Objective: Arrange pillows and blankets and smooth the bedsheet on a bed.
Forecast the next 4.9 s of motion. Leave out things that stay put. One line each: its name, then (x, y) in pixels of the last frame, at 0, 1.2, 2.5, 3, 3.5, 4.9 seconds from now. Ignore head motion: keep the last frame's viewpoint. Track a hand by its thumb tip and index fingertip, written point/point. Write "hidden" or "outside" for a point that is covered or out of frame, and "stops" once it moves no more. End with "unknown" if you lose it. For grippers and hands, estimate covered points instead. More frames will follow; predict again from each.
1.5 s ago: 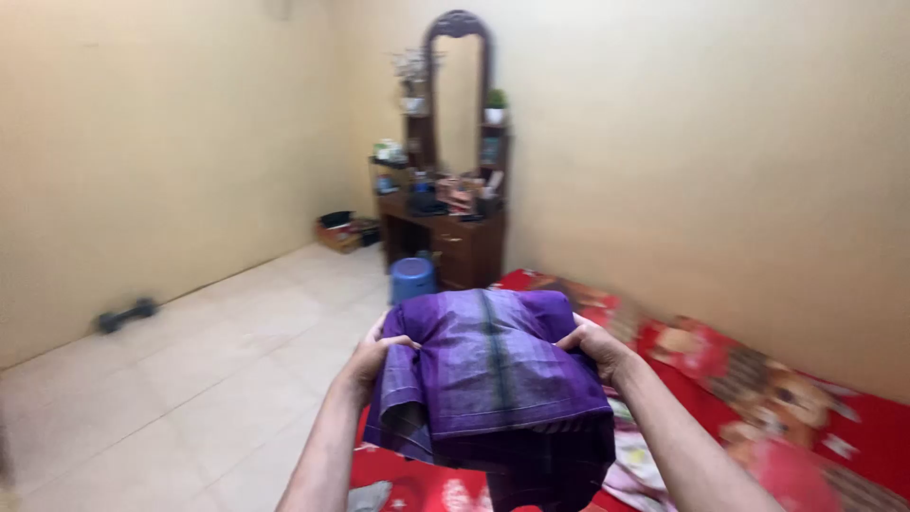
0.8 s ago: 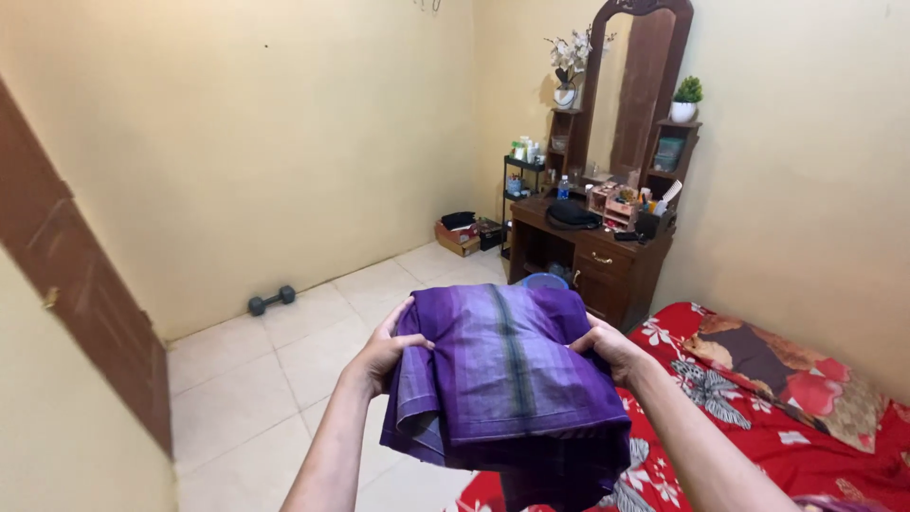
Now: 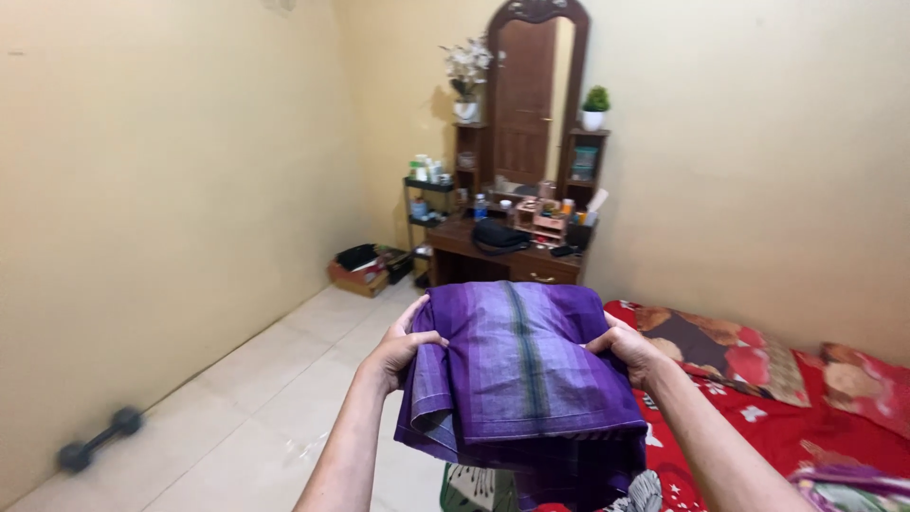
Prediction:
folded purple cloth: (523, 378) (528, 202) (594, 230) (599, 254) (619, 285) (643, 298)
left hand: (443, 344)/(429, 295) (511, 199)/(519, 176) (579, 224)/(579, 232) (586, 252)/(583, 260) (592, 287)/(584, 293) (620, 303)/(603, 290)
right hand: (584, 350)/(571, 312) (591, 221)/(606, 202) (628, 264)/(643, 251) (629, 282)/(645, 275) (641, 309)/(651, 301) (681, 331)/(691, 342)

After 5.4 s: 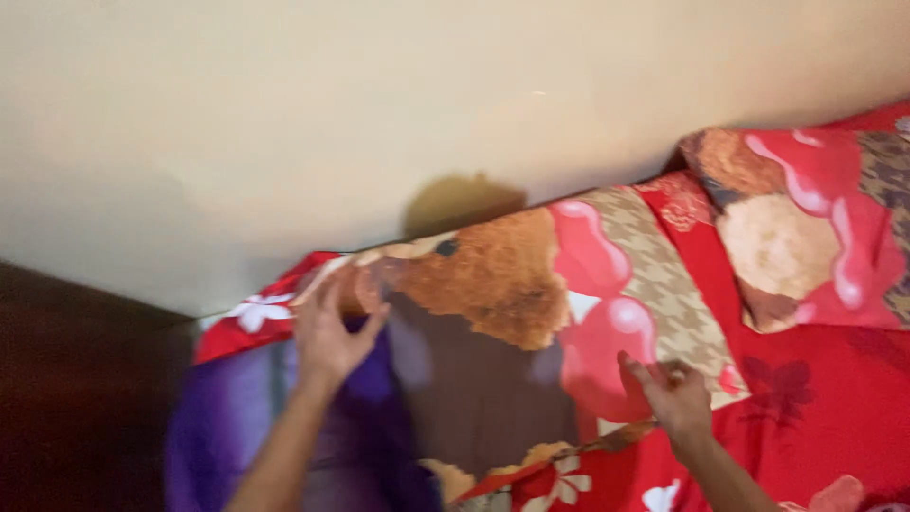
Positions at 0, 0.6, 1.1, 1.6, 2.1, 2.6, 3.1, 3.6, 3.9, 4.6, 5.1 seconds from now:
flat teddy bear pillow: (519, 338) (529, 342) (547, 360) (545, 365) (612, 352) stops
thin teddy bear pillow: (810, 228) (810, 228) (810, 228) (810, 228) (810, 228) (810, 228) (810, 228) (810, 228) (810, 228) outside outside
left hand: (385, 304)/(340, 268) (353, 315)/(316, 309) (363, 314)/(331, 320) (355, 335)/(335, 323) (546, 400)/(496, 343) (706, 329)/(658, 301) (810, 297)/(711, 283) (783, 283)/(695, 273) (754, 290)/(673, 284) (693, 309)/(678, 312) (714, 268)/(705, 287)
right hand: (627, 362)/(649, 374) (677, 370)/(711, 355) (745, 371)/(760, 353) (787, 361)/(794, 357) (790, 403)/(781, 376) outside outside outside outside outside outside

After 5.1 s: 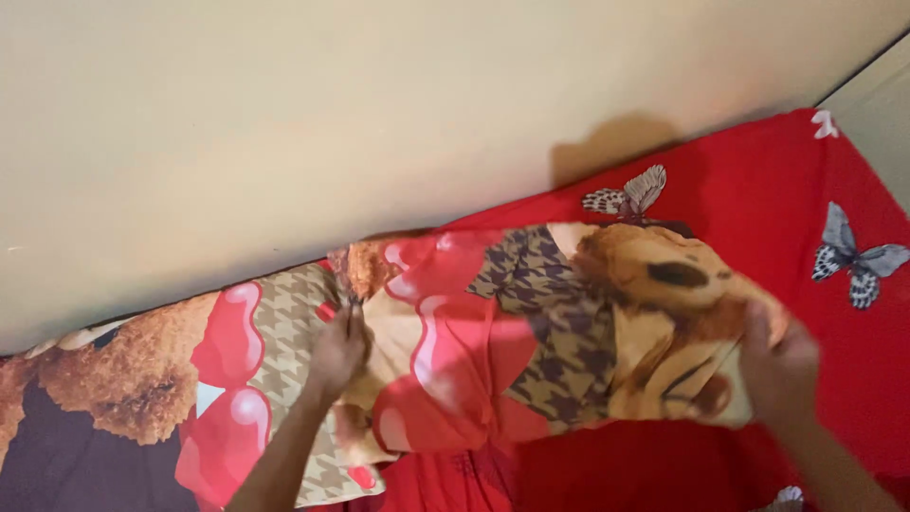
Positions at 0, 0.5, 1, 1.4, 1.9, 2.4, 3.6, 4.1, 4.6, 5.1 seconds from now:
thin teddy bear pillow: (547, 338) (522, 378) (510, 311) (483, 294) (381, 400) stops
left hand: (360, 310)/(363, 331) (307, 332)/(316, 331) (387, 366)/(363, 324) (395, 404)/(323, 346) (431, 450)/(392, 399) (566, 472)/(530, 453) outside outside outside outside
right hand: (756, 315)/(753, 336) (767, 265)/(738, 274) (662, 339)/(656, 325) (617, 333)/(637, 333) (703, 455)/(733, 449) (739, 502)/(749, 492) outside outside outside outside

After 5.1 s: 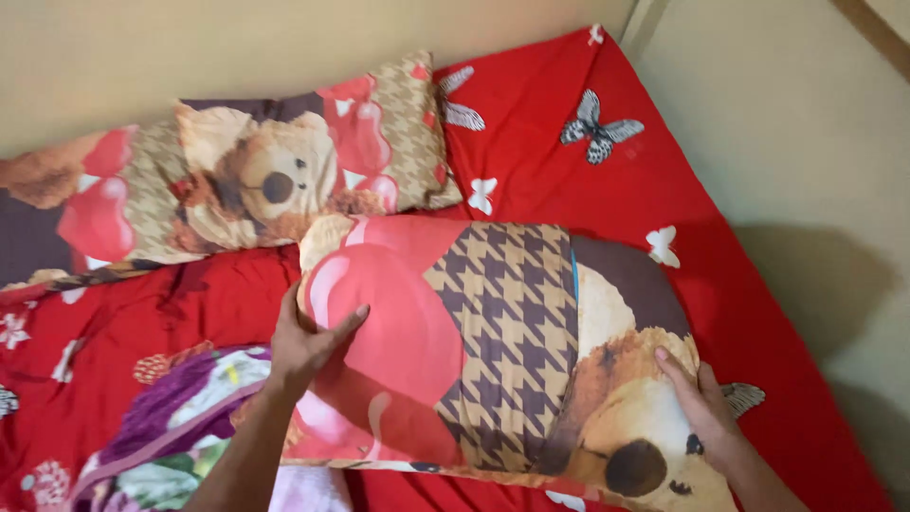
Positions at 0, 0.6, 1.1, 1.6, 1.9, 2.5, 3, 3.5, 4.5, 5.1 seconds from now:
plump teddy bear pillow: (498, 356) (345, 324) (242, 280) (296, 239) (237, 177) (264, 184) (238, 182) (214, 193) stops
left hand: (361, 316)/(307, 283) (131, 295)/(100, 270) outside outside/(65, 214) outside/(54, 170) (62, 180)/(67, 131) (157, 181)/(108, 169) (58, 155)/(49, 164) outside/(15, 241) (127, 359)/(136, 348)
right hand: (659, 352)/(679, 361) (490, 275)/(531, 288) (383, 215)/(427, 212) (407, 139)/(411, 151) (369, 73)/(332, 101) (346, 113)/(366, 113) (296, 139)/(325, 122) (296, 120)/(332, 127) (276, 199)/(311, 206) (311, 331)/(339, 321)

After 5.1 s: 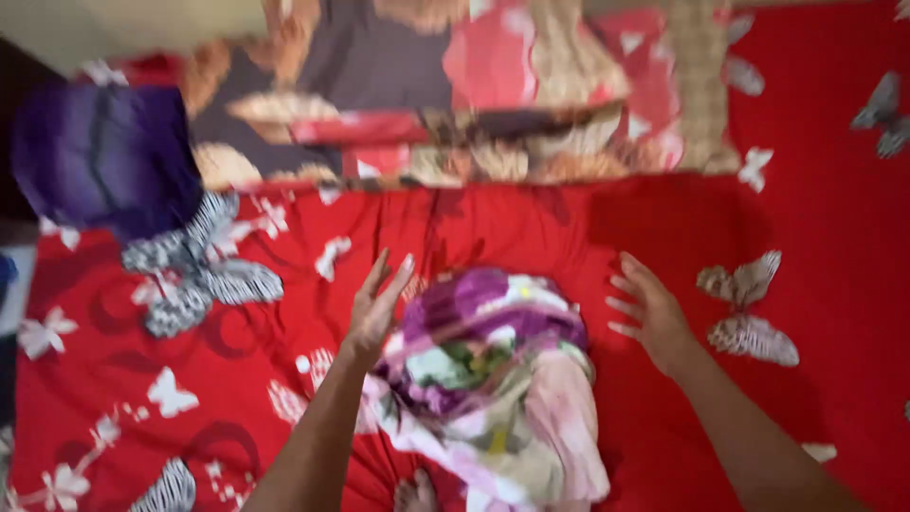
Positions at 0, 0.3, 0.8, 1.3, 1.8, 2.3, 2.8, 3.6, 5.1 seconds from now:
purple floral blanket: (491, 384) (491, 384) (491, 384) (476, 396) (467, 405) (410, 403) (244, 315) (44, 156) (112, 115)
left hand: (407, 264)/(382, 249) (424, 314)/(407, 300) (443, 362)/(408, 322) (432, 369)/(372, 340) (412, 402)/(408, 383) (316, 412)/(308, 389) (121, 323)/(129, 292) outside (75, 132)/(52, 95)
right hand: (632, 269)/(625, 258) (587, 319)/(592, 306) (536, 389)/(565, 347) (527, 398)/(545, 398) (519, 402)/(517, 394) (467, 390)/(463, 368) (306, 297)/(308, 280) (110, 122)/(121, 116) (159, 110)/(190, 80)

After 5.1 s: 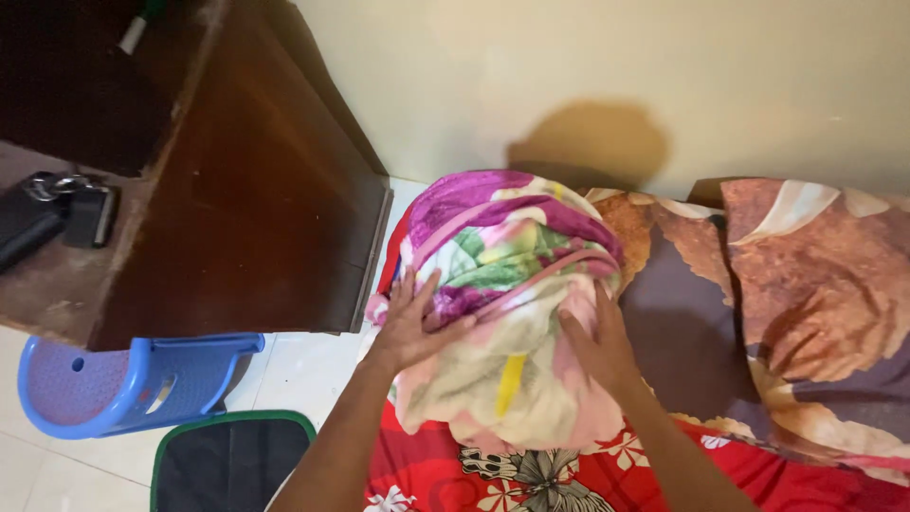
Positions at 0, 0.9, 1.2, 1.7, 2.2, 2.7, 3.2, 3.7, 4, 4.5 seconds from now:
purple floral blanket: (500, 306) (485, 286) stops
left hand: (468, 329)/(434, 266) (556, 421)/(516, 292) outside/(541, 445) unknown
right hand: (565, 317)/(596, 278) (893, 499)/(866, 425) outside unknown

